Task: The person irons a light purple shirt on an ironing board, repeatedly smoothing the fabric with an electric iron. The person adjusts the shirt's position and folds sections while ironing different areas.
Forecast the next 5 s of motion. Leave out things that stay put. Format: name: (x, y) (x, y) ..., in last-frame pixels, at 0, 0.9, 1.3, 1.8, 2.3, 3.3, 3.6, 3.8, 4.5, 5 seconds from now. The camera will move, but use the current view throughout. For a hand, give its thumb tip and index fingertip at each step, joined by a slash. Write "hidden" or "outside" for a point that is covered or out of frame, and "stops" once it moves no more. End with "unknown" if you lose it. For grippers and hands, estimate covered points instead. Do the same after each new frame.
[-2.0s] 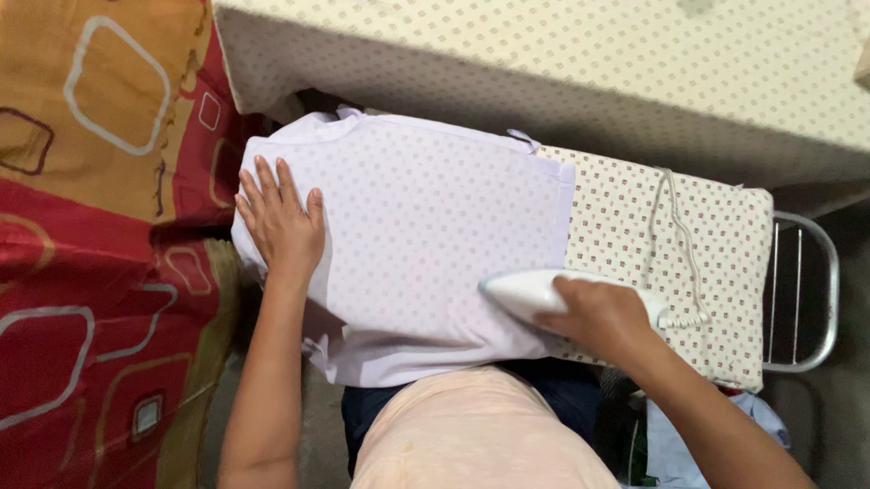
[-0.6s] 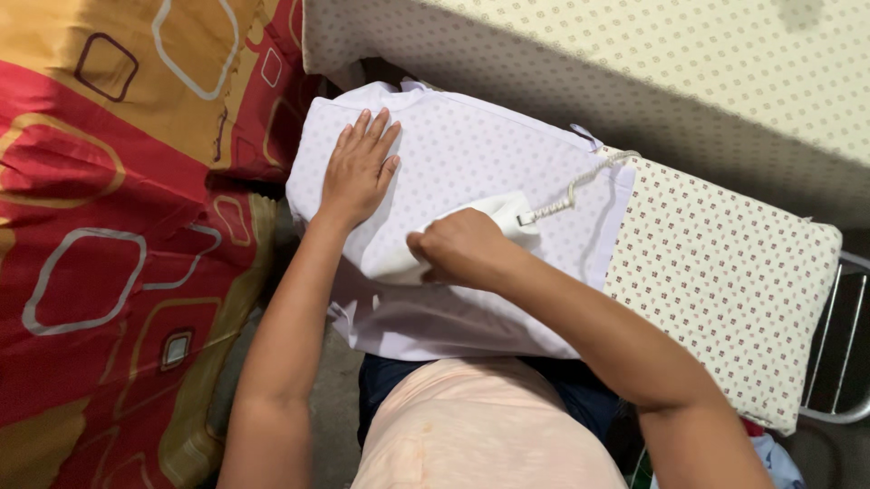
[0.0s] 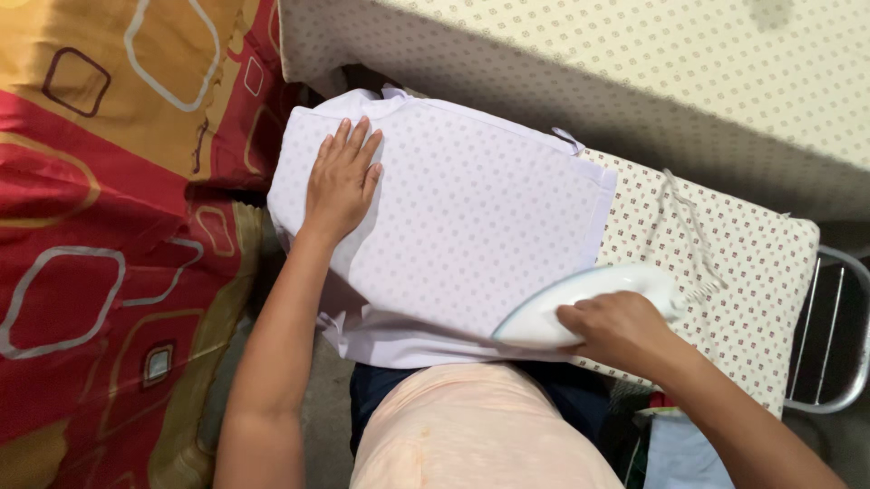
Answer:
white electric iron: (585, 304) (693, 216) outside outside (821, 21) stops
light purple shirt: (446, 228) (446, 228) (446, 228) (446, 228) (446, 228) (441, 233) (432, 242) (424, 238) (390, 230) (374, 232)
left hand: (379, 166)/(380, 133) (443, 204)/(430, 159) (442, 212)/(428, 163) (438, 205)/(429, 164) (391, 180)/(374, 141) (286, 240)/(271, 195) (259, 233)/(244, 187) (246, 220)/(237, 180) (146, 199)/(107, 157) (125, 245)/(93, 210)
right hand: (569, 349)/(571, 323) (650, 199)/(695, 198) outside outside (815, 101)/outside (583, 230)/(593, 235) (585, 223)/(604, 224) (593, 205)/(600, 213) (562, 170)/(571, 151) (569, 183)/(576, 161)

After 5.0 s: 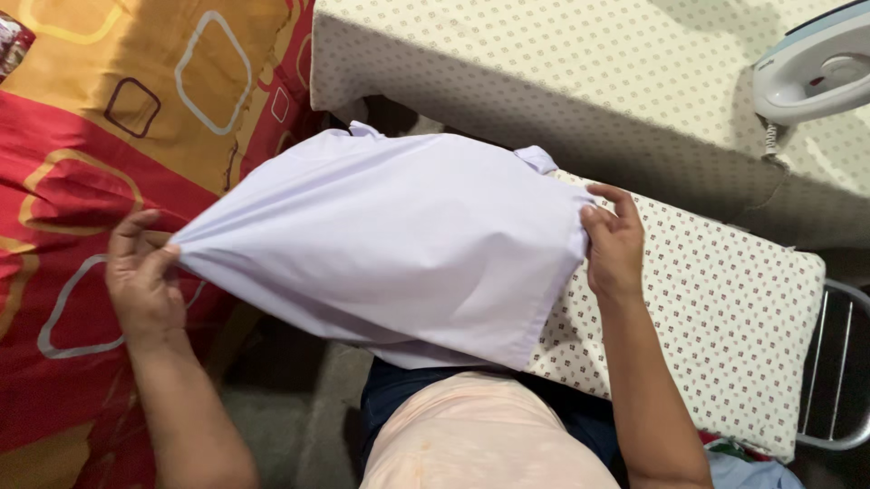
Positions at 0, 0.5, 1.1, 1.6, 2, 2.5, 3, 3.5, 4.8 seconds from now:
light purple shirt: (408, 244) (382, 241) (380, 244) (399, 256) (411, 241) (412, 240) (432, 230) (432, 243) (437, 243)
left hand: (174, 248)/(150, 214) (102, 292)/(69, 268) (128, 315)/(114, 291) (284, 275)/(278, 267) (480, 317)/(445, 318) (473, 310)/(464, 315) (557, 266)/(545, 268) (348, 209)/(352, 176) (301, 239)/(303, 228)
right hand: (584, 208)/(591, 188) (553, 178)/(555, 166) (543, 164)/(541, 151) (500, 302)/(489, 304) (483, 399)/(474, 394) (528, 188)/(529, 205) (621, 148)/(616, 153) (571, 245)/(571, 234) (578, 403)/(560, 394)

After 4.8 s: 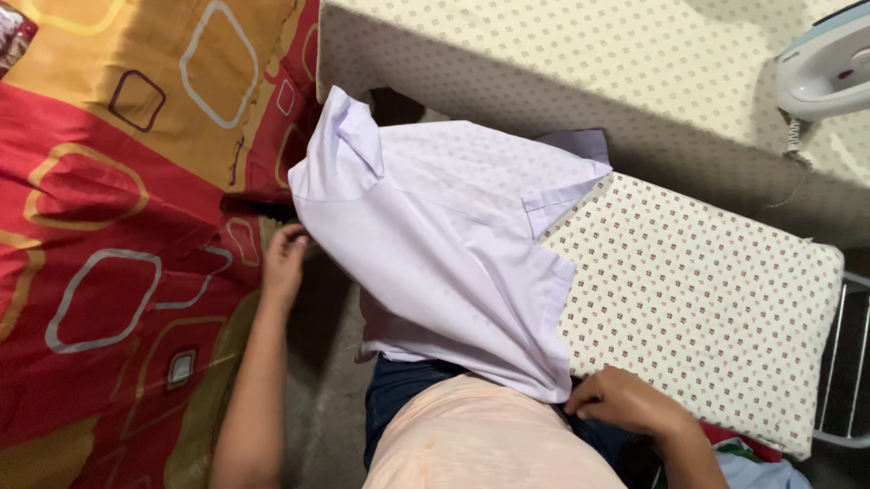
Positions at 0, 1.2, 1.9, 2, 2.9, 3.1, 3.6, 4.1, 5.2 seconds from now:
white electric iron: (828, 68) (828, 68) (828, 68) (828, 68) (828, 68) (828, 68) (828, 68) (828, 68) (652, 183)
light purple shirt: (442, 244) (443, 249) (453, 251) stops
left hand: (305, 238)/(306, 227) (296, 217)/(284, 205) (390, 313)/(386, 320) (388, 314)/(385, 320) (450, 241)/(448, 215) (502, 242)/(495, 196) (542, 287)/(546, 244) (573, 310)/(581, 259) (389, 183)/(380, 156)
right hand: (584, 412)/(566, 403) (579, 306)/(574, 317) (536, 398)/(528, 392) (534, 397)/(527, 391) (606, 239)/(611, 237) (583, 217)/(606, 210) (549, 244)/(561, 218) (676, 273)/(711, 245) (626, 186)/(654, 168)

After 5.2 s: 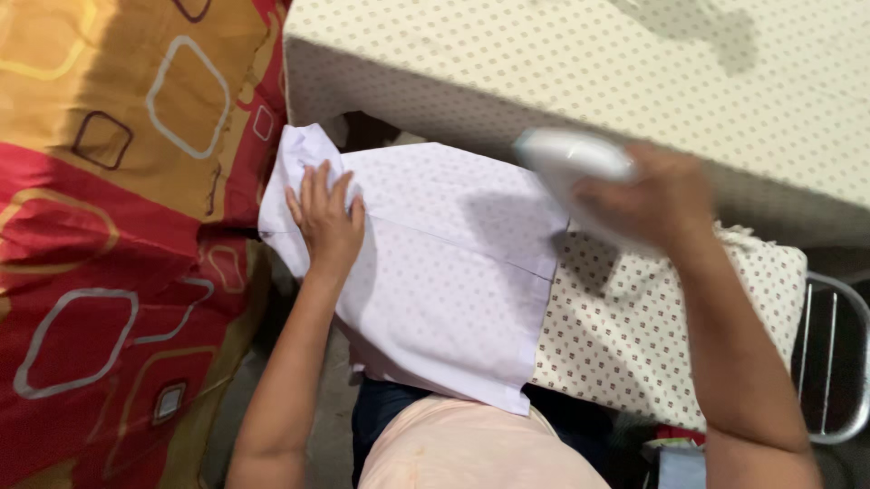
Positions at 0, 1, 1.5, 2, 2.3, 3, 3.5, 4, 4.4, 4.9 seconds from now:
white electric iron: (605, 187) (392, 214) (401, 217) (438, 225) (507, 248) (443, 202) (379, 181) (470, 227) (543, 247) (451, 197)
light purple shirt: (428, 265) (409, 278) (409, 275) (420, 274) (416, 271) stops
left hand: (360, 201)/(349, 175) (335, 191)/(317, 157) (335, 190)/(316, 156) (334, 192)/(324, 160) (331, 194)/(325, 161) (327, 193)/(322, 161) stops
right hand: (587, 190)/(614, 171) (383, 225)/(415, 200) (399, 231)/(425, 205) (423, 234)/(454, 210) (494, 257)/(524, 234) (433, 218)/(466, 196) (368, 189)/(392, 165) (460, 241)/(490, 215) (531, 263)/(559, 242) (440, 202)/(472, 182)

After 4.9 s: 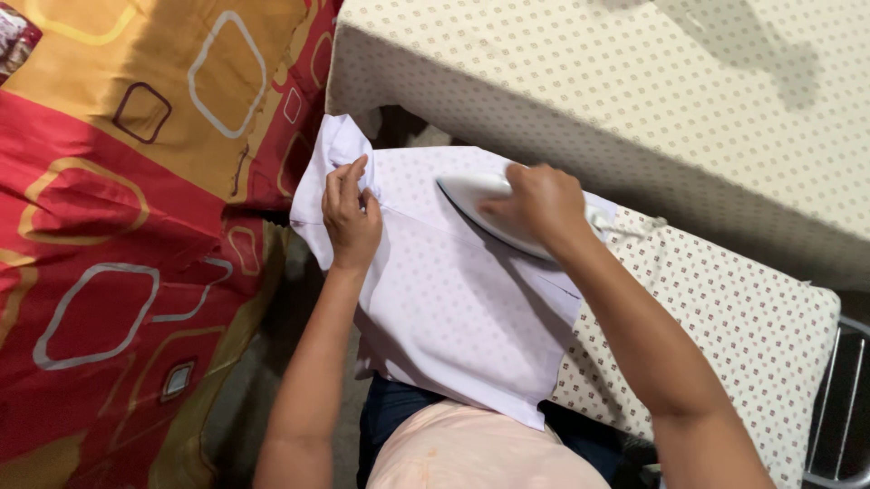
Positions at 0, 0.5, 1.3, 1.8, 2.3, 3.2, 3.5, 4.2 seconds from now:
white electric iron: (514, 215) (484, 180) (600, 225) (600, 261) (586, 264) (497, 234) (517, 247) (591, 295)
right hand: (483, 211)/(517, 194) (454, 161)/(483, 149) (578, 194)/(613, 204) (572, 270)/(600, 248) (555, 275)/(584, 252) (464, 245)/(493, 223) (483, 256)/(511, 234) (562, 302)/(596, 287)

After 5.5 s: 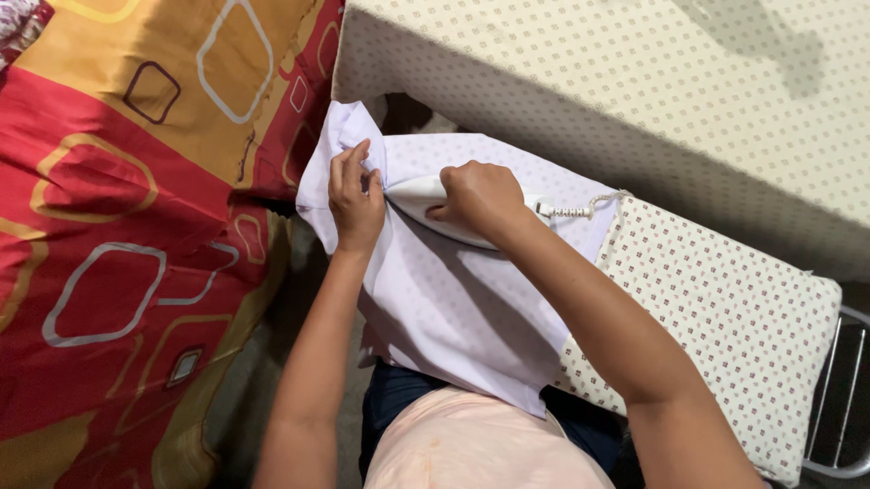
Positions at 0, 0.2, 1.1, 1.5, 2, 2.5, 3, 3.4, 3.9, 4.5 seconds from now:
white electric iron: (459, 209) (477, 219) (605, 282) (553, 258) (517, 244) (570, 299) (605, 338) (664, 364) (591, 296) (613, 309)
right hand: (433, 219)/(459, 197) (448, 228)/(476, 206) (581, 296)/(613, 277) (517, 264)/(552, 245) (491, 266)/(512, 244) (545, 338)/(564, 312) (592, 375)/(597, 355) (629, 366)/(646, 345) (556, 289)/(594, 287) (581, 299)/(620, 297)

